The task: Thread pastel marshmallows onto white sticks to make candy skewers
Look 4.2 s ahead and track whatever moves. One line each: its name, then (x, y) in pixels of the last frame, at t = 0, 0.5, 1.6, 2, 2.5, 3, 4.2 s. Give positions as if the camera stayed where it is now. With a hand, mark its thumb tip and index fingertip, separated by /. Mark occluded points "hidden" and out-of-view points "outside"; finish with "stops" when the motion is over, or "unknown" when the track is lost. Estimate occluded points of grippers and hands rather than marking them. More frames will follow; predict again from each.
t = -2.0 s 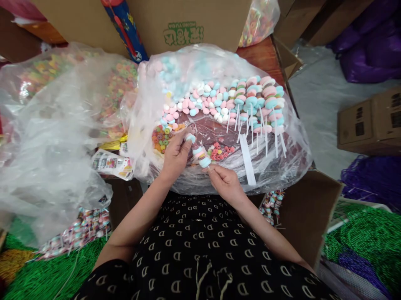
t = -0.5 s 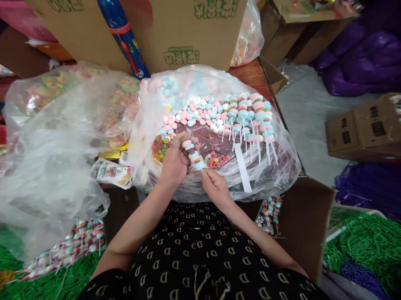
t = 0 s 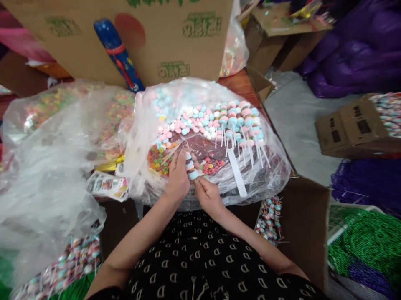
blue and pink candy skewer: (192, 167) (196, 152) (240, 114) stops
bundle of white sticks: (237, 172) (237, 172) (235, 164) (238, 167) (238, 170) (233, 163) (235, 170)
left hand: (187, 149)/(190, 153) (187, 140)/(194, 142) (199, 170)/(205, 168) (181, 161)/(184, 157) (182, 160)/(185, 156) (155, 156)/(149, 147) (154, 170)/(162, 161)
right hand: (194, 181)/(194, 191) (206, 177)/(198, 183) (237, 174)/(235, 169) (243, 170)/(239, 168) (246, 177)/(243, 174) (231, 175)/(227, 172) (191, 157)/(188, 159)

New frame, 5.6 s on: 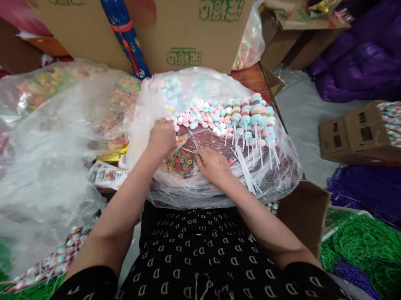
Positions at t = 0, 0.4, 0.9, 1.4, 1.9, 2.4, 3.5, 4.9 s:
bundle of white sticks: (246, 170) (246, 170) (242, 157) (245, 163) (241, 173) stops
white skewer stick: hidden hidden hidden hidden (224, 152) (219, 153) (211, 155) (221, 156)
white marshmallow: hidden hidden hidden (186, 128) (208, 156) (206, 158) (192, 168) (205, 162)
left hand: (170, 129)/(171, 128) (172, 123)/(167, 120) (184, 131)/(186, 128) (184, 132)/(186, 124) (211, 161)/(209, 155) (202, 165)/(204, 160) (199, 167)/(202, 164) (208, 169)/(201, 160)
right hand: (200, 155)/(196, 156) (232, 165)/(224, 164) (242, 164)/(241, 161) (249, 175)/(247, 174) (212, 161)/(211, 157) (205, 162)/(210, 161) (200, 165)/(198, 158) (209, 166)/(207, 164)

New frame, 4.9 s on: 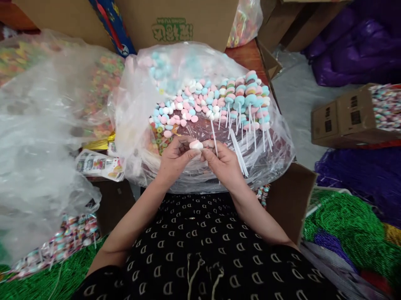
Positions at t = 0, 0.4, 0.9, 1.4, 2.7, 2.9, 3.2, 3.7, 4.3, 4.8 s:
white skewer stick: (214, 138) (225, 137) (209, 142) (214, 140) (220, 166) (224, 147) (228, 144) (228, 147) (205, 161) (205, 157)
white marshmallow: (197, 146) (204, 142) (197, 143) (191, 142) (189, 142) (187, 141) (186, 141) (185, 140) (186, 140) (191, 141)
left hand: (201, 151)/(194, 143) (196, 144)/(191, 145) (194, 141)/(197, 140) (196, 141)/(194, 135) (192, 140)/(190, 135) (191, 139)/(188, 134) (188, 139)/(186, 133) (186, 138)/(184, 131) (192, 140)/(187, 132) (195, 142)/(191, 134)
right hand: (201, 149)/(200, 148) (203, 144)/(207, 146) (203, 146)/(198, 145) (203, 148)/(197, 146) (220, 142)/(211, 154) (236, 131)/(226, 138) (238, 135)/(229, 138) (230, 145)/(222, 147) (204, 167)/(198, 159) (209, 165)/(196, 153)

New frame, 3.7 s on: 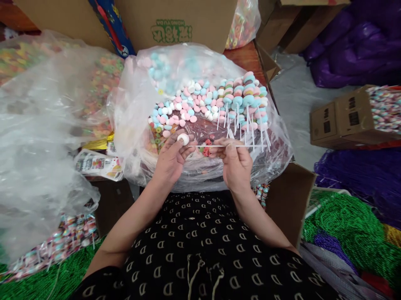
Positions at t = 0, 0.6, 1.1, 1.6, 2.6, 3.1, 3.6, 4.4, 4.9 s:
white skewer stick: (226, 146) (203, 160) (203, 156) (204, 157) (204, 159) (204, 149) (194, 158) (196, 160) (200, 151)
white marshmallow: (183, 139) (185, 139) (189, 141) (192, 143) (198, 149) (205, 150) (195, 159) (197, 161) (200, 151)
pale pink marshmallow: hidden hidden hidden hidden (196, 147) (203, 147) (193, 157) (195, 158) (199, 148)
left hand: (184, 138)/(183, 131) (190, 139)/(185, 132) (193, 141)/(189, 134) (196, 146)/(193, 137) (200, 152)/(204, 145) (176, 148)/(176, 147) (178, 139)/(173, 139) (180, 142)/(179, 140) (183, 143)/(186, 141)
right hand: (227, 145)/(220, 146) (202, 166)/(196, 158) (207, 165)/(194, 152) (203, 163)/(194, 157) (202, 161)/(204, 171) (203, 154)/(202, 161) (195, 165)/(195, 172) (198, 167)/(195, 174) (199, 156)/(196, 163)

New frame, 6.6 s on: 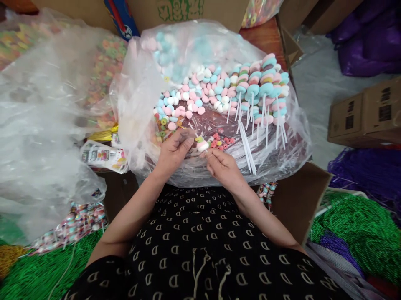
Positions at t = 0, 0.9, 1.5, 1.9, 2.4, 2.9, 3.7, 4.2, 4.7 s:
white skewer stick: (204, 148) (208, 131) (196, 110) (200, 112) (202, 125) (206, 127) (200, 150) stops
white marshmallow: (204, 148) (207, 127) (195, 105) (198, 106) (200, 121) (205, 122) (200, 150) stops
pale pink marshmallow: (202, 144) (205, 124) (194, 101) (196, 102) (199, 117) (204, 117) (198, 147) stops
yellow-green gummy ring: (199, 139) (203, 119) (192, 95) (194, 96) (197, 111) (203, 111) (194, 143) stops
pink marshmallow: hidden (173, 125) (172, 126) (174, 125) (186, 130) (190, 135) (183, 125) (184, 126) (188, 130)
pink marshmallow: hidden hidden hidden (189, 119) (191, 133) (193, 133) (185, 128) (186, 129) (190, 132)
left hand: (195, 140)/(196, 136) (174, 126)/(173, 129) (172, 124)/(174, 124) (173, 123)/(174, 124) (188, 132)/(187, 127) (191, 135)/(192, 132) (184, 125)/(182, 120) (186, 129)/(184, 120) (190, 135)/(190, 126)
right hand: (202, 151)/(201, 161) (202, 134)/(204, 143) (189, 116)/(188, 117) (188, 119)/(190, 121) (190, 129)/(191, 133) (191, 134)/(195, 135) (199, 158)/(193, 164) stops

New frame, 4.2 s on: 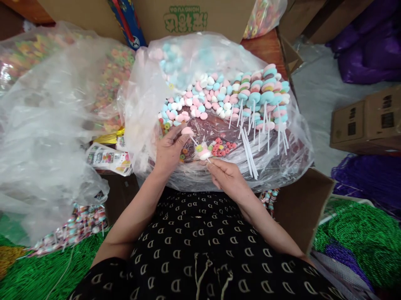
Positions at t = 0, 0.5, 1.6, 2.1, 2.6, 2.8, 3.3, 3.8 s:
white skewer stick: (205, 156) (205, 156) (222, 142) (217, 142) (216, 142) (216, 142) (215, 143) (206, 155)
white marshmallow: (206, 156) (205, 155) (221, 138) (217, 140) (216, 141) (216, 140) (215, 141) (205, 154)
pale pink marshmallow: (203, 152) (203, 152) (221, 135) (216, 137) (216, 137) (215, 138) (214, 138) (204, 150)
yellow-green gummy ring: (199, 148) (198, 148) (220, 131) (216, 134) (214, 134) (214, 135) (213, 135) (201, 148)
pink marshmallow: (187, 131) (191, 134) (218, 122) (213, 125) (212, 125) (212, 126) (211, 127) (196, 140)
pink marshmallow: (189, 133) (193, 137) (219, 127) (214, 129) (213, 130) (213, 131) (212, 131) (199, 144)
left hand: (189, 134)/(187, 125) (193, 139)/(193, 131) (176, 129)/(179, 127) (180, 128)/(180, 131) (184, 138)/(186, 141) (185, 138)/(186, 141) (184, 137)/(187, 138) (187, 126)/(181, 125)
right hand: (203, 163)/(195, 168) (201, 161)/(195, 167) (217, 143)/(210, 147) (214, 145)/(207, 147) (213, 145)/(206, 150) (213, 146)/(206, 150) (211, 147)/(205, 152) (204, 160)/(199, 168)

